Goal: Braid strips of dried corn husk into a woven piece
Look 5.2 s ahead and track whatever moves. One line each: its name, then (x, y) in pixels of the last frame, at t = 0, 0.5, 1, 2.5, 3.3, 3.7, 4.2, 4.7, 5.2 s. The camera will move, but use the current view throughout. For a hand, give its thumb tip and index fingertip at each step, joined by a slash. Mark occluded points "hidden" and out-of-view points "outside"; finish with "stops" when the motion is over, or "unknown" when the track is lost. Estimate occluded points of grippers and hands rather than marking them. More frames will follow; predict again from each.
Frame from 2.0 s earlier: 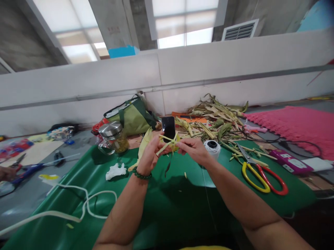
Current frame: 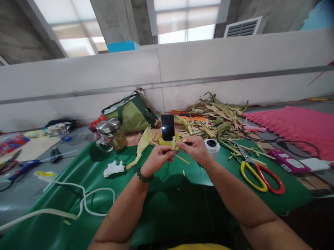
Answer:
braided corn husk strips: (174, 147) (175, 149) (176, 152) (165, 144) (171, 148) (171, 149) (172, 144) (167, 141) (171, 145)
left hand: (181, 152)/(177, 156) (182, 155)/(182, 157) (178, 147)/(179, 158) (167, 140)/(167, 147) (178, 151)/(174, 155) (177, 150)/(173, 156) (174, 145)/(172, 146) (171, 140)/(169, 147) (177, 145)/(173, 157)
right hand: (174, 143)/(179, 149) (172, 148)/(178, 153) (175, 144)/(182, 151) (169, 152)/(175, 162) (172, 144)/(181, 152) (177, 140)/(184, 151) (177, 138)/(182, 148) (171, 143)/(172, 151) (176, 142)/(179, 143)

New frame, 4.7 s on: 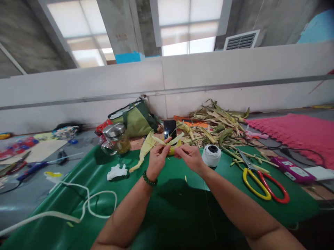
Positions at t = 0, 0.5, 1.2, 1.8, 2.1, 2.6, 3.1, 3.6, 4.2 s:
braided corn husk strips: (169, 145) (173, 149) (172, 152) (172, 152) (168, 144) (175, 149) stops
left hand: (173, 145)/(171, 151) (179, 149)/(175, 161) (177, 150)/(176, 155) (180, 153)/(177, 157) (171, 144)/(172, 140) (170, 149)/(176, 147) (177, 150)/(177, 152) (176, 148)/(174, 144) (177, 148)/(176, 144)
right hand: (174, 148)/(175, 155) (178, 146)/(181, 148) (183, 141)/(183, 141) (186, 137)/(186, 138) (176, 146)/(175, 147) (183, 146)/(181, 148) (179, 146)/(178, 141) (171, 153)/(174, 160) (178, 141)/(178, 143)

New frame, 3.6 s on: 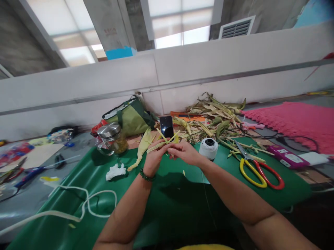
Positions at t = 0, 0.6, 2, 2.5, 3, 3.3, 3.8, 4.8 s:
braided corn husk strips: (169, 143) (169, 143) (167, 143) (168, 143) (169, 146) (167, 144) (169, 145) (168, 150)
left hand: (172, 144)/(170, 140) (173, 144)/(172, 140) (171, 141)/(172, 141) (170, 141)/(171, 140) (173, 149)/(175, 146) (170, 145)/(170, 140) (174, 148)/(174, 142) (172, 152)/(174, 147)
right hand: (167, 149)/(171, 156) (174, 137)/(175, 139) (166, 154)/(169, 163) (168, 152)/(172, 162) (172, 148)/(170, 150) (172, 146)/(169, 148) (173, 148)/(170, 153) (170, 152)/(167, 152)

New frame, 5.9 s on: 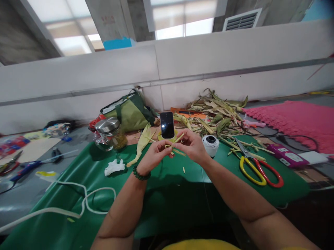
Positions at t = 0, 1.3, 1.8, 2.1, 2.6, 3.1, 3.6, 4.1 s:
left hand: (176, 149)/(175, 148) (170, 149)/(171, 146) (176, 157)/(174, 157) (179, 153)/(175, 155) (174, 148)/(170, 150) (172, 153)/(173, 152) (173, 152)/(172, 155) (171, 152)/(169, 154)
right hand: (171, 144)/(177, 138) (171, 153)/(167, 156) (172, 152)/(175, 151) (171, 151)/(176, 149) (173, 149)/(169, 150) (170, 149)/(169, 150) (175, 149)/(173, 149) (173, 149)/(170, 149)

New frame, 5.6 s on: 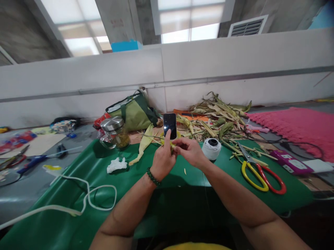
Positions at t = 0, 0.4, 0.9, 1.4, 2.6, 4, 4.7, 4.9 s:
braided corn husk strips: (172, 145) (174, 147) (177, 148) (174, 145) (171, 139) (170, 141) (174, 141) (176, 140)
left hand: (173, 150)/(169, 131) (177, 153)/(175, 136) (187, 155)/(183, 155) (182, 149)/(179, 150) (174, 140)/(175, 140) (172, 142)/(170, 142) (175, 143)/(175, 139) (176, 145)/(177, 139)
right hand: (174, 148)/(170, 145) (175, 148)/(173, 150) (177, 144)/(180, 147) (178, 141)/(181, 146) (170, 144)/(170, 147) (171, 144)/(173, 145) (176, 142)/(177, 146) (177, 140)/(180, 143)

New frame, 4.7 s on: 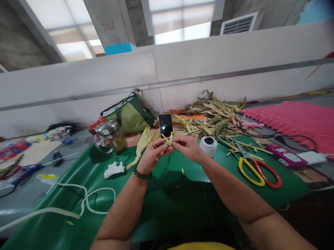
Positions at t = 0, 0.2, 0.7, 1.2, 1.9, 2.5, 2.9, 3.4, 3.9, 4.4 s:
braided corn husk strips: (170, 142) (171, 141) (174, 147) (173, 145) (173, 147) (180, 139) (173, 142) (170, 146) stops
left hand: (170, 145)/(170, 140) (171, 146)/(173, 140) (178, 149)/(174, 148) (178, 147)/(177, 147) (177, 151)/(177, 155) (168, 142)/(169, 147) (175, 144)/(176, 145) (173, 143)/(169, 151) (173, 143)/(172, 147) (175, 144)/(172, 147)
right hand: (171, 143)/(173, 147) (173, 141)/(175, 144) (176, 139)/(179, 145) (175, 139)/(179, 145) (171, 145)/(174, 149) (184, 129)/(186, 135) (176, 135)/(178, 139) (169, 143)/(175, 147) stops

